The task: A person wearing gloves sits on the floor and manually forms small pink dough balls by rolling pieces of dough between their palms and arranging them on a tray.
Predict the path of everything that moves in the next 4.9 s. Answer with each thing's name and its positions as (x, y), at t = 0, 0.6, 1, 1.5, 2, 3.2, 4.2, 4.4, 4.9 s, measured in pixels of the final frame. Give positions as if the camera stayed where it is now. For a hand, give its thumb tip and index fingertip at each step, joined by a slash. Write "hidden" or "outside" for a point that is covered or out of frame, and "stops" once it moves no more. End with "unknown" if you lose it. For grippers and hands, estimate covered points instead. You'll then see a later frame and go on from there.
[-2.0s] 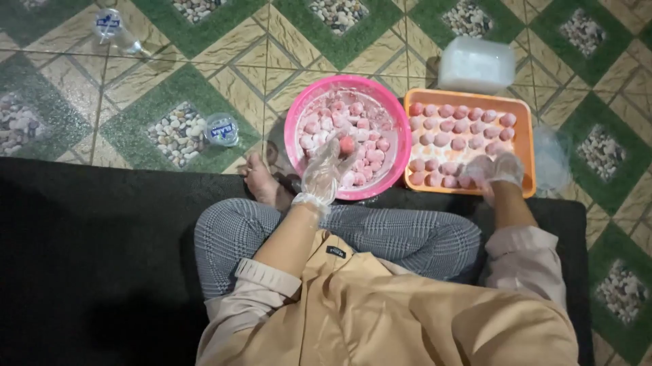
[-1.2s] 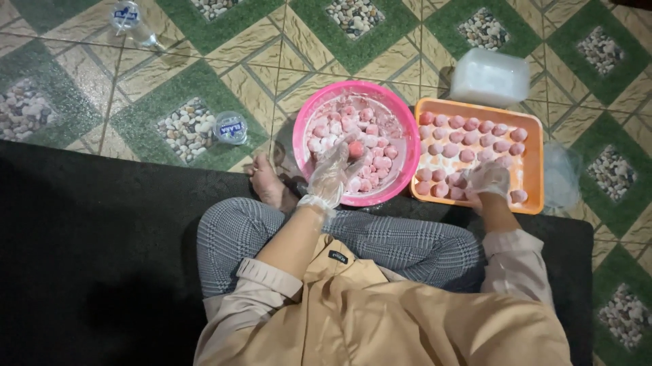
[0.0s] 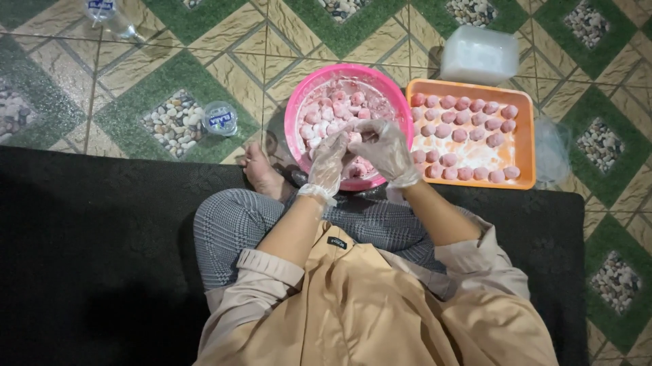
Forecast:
small pink dough ball: (354, 139) (353, 147) (349, 145) (357, 143) hidden (417, 142) stops
left hand: (352, 136)/(349, 132) (357, 145)/(355, 142) (346, 132)/(345, 126) (348, 141)/(346, 127) (344, 141)/(342, 124) (323, 129)/(321, 119) (326, 127)/(329, 123) (337, 127)/(335, 126) (350, 135)/(348, 128)
right hand: (347, 144)/(355, 131) (359, 138)/(358, 139) (343, 151)/(346, 134) (349, 151)/(350, 134) (422, 130)/(433, 127) (360, 130)/(374, 125) (353, 150)/(352, 151) (351, 133)/(355, 131) (345, 138)/(350, 132)

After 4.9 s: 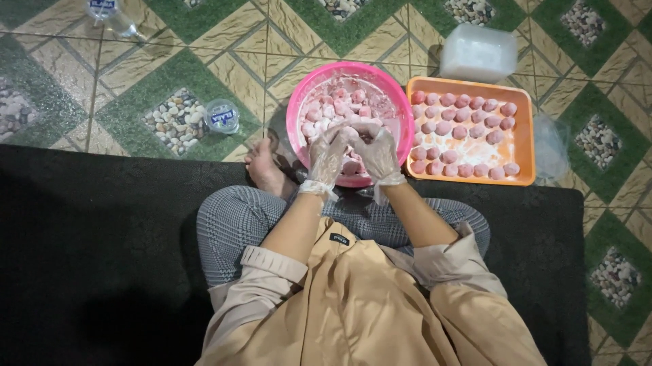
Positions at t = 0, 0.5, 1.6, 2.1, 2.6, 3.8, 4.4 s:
left hand: (349, 132)/(347, 125) (356, 139)/(350, 131) (344, 131)/(347, 138) (354, 138)/(340, 124) (355, 136)/(350, 127) (351, 133)/(346, 130) (328, 129)/(331, 134)
right hand: (344, 135)/(349, 129) (352, 133)/(354, 132) (366, 128)/(360, 137) (358, 125)/(356, 127) (353, 133)/(356, 135) (347, 131)/(351, 130) (342, 151)/(349, 124)

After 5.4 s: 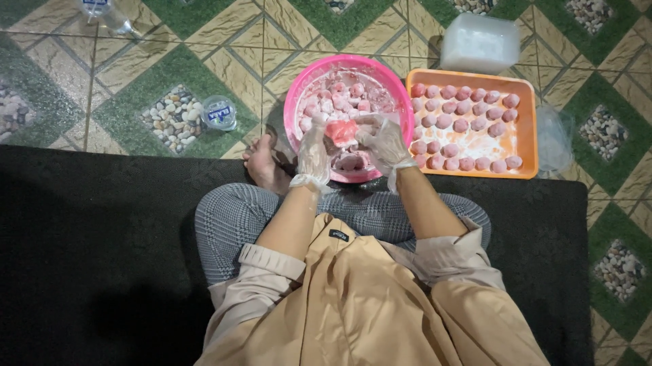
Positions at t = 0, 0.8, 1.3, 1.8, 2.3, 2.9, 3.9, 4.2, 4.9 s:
piece of pink dough: (341, 131) (349, 136) (359, 138) (363, 130) (353, 128) (354, 130) (340, 127) (332, 122) (344, 127)
left hand: (310, 120)/(326, 123) (361, 133)/(351, 122) (361, 147)/(352, 126) (353, 131)/(349, 120) (356, 138)/(352, 125) (350, 140)/(351, 137) (333, 124)/(345, 135) (342, 118)/(333, 114) (348, 127)/(341, 118)
right hand: (357, 136)/(358, 121) (357, 130)/(358, 130) (367, 127)/(365, 131) (368, 117)/(370, 117) (365, 116)/(364, 110) (355, 127)/(354, 130) (341, 134)/(345, 129) (343, 137)/(338, 130) (349, 134)/(349, 135)

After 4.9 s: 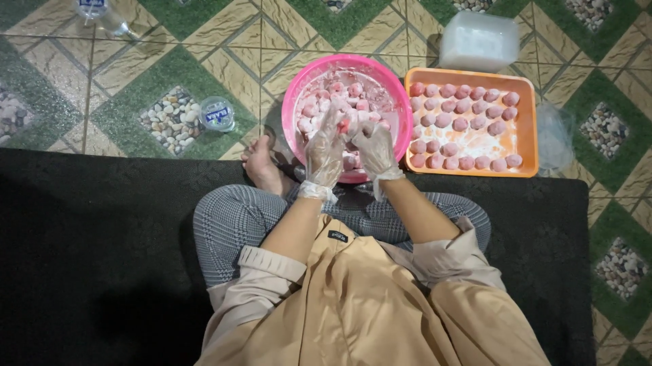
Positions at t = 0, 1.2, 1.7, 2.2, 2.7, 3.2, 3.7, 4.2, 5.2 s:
piece of pink dough: (342, 126) (349, 132) (350, 131) (349, 140) (346, 141) (351, 124) (354, 128) (349, 127) (349, 124)
left hand: (346, 126)/(339, 117) (355, 138)/(341, 111) (349, 132)/(343, 125) (352, 132)/(344, 128) (337, 125)/(342, 129) (323, 113)/(335, 116) (373, 139)/(352, 128) (357, 137)/(345, 129) (346, 133)/(343, 135)
right hand: (348, 133)/(348, 134) (356, 126)/(350, 116) (350, 130)/(348, 125) (353, 130)/(356, 133) (354, 128)/(357, 134) (358, 125)/(359, 130) (362, 122)/(361, 127) (358, 119)/(361, 106) (343, 133)/(348, 111)

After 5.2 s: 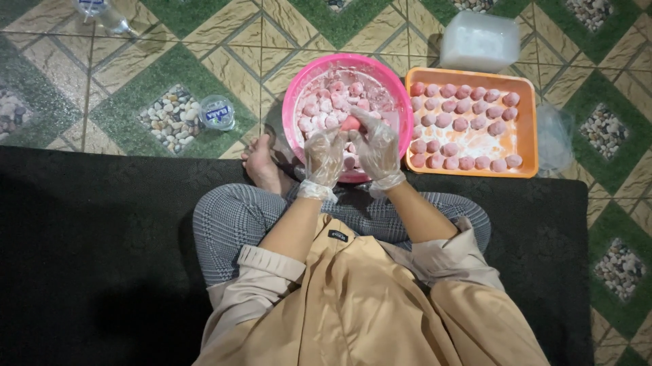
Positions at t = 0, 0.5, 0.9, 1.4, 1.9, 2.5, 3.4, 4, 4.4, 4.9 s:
piece of pink dough: (350, 124) (356, 119) (369, 114) (350, 124) (344, 125) (344, 126) (340, 122) (348, 135) (353, 129) (346, 133)
left hand: (347, 133)/(344, 135) (356, 132)/(350, 137) (354, 132)/(351, 133) (359, 134)/(349, 116) (348, 132)/(346, 124) (339, 128)/(344, 137) (333, 122)/(329, 118) (325, 133)/(346, 133) (341, 134)/(345, 128) (342, 127)/(337, 122)
right hand: (344, 133)/(350, 111) (354, 127)/(357, 112) (373, 116)/(371, 111) (361, 126)/(362, 109) (354, 126)/(354, 119) (338, 139)/(344, 120) (358, 122)/(358, 110) (347, 133)/(351, 125) (354, 125)/(354, 127) (349, 131)/(347, 125)

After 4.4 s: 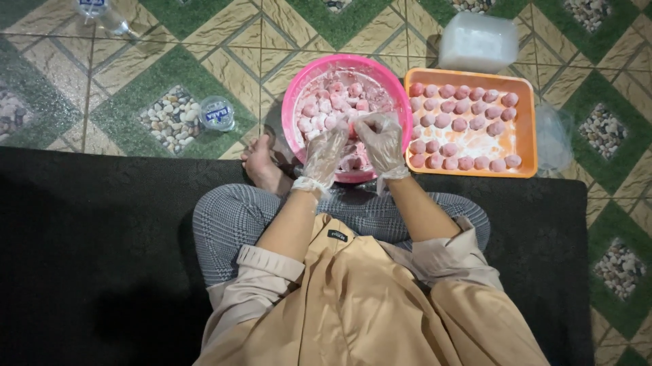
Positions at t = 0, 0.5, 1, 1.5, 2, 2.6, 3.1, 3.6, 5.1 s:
left hand: (340, 135)/(344, 129) (341, 127)/(336, 122) (322, 121)/(323, 106) (329, 129)/(334, 124) (337, 137)/(341, 131) (352, 126)/(347, 130) (348, 127)/(351, 116) (338, 131)/(345, 126) (344, 126)/(339, 118)
right hand: (353, 125)/(353, 127) (348, 131)/(346, 125) (346, 132)/(339, 116) (347, 128)/(347, 114) (357, 127)/(357, 127) (338, 131)/(344, 120) (353, 126)/(350, 125) (341, 134)/(348, 121) (341, 131)/(351, 114)

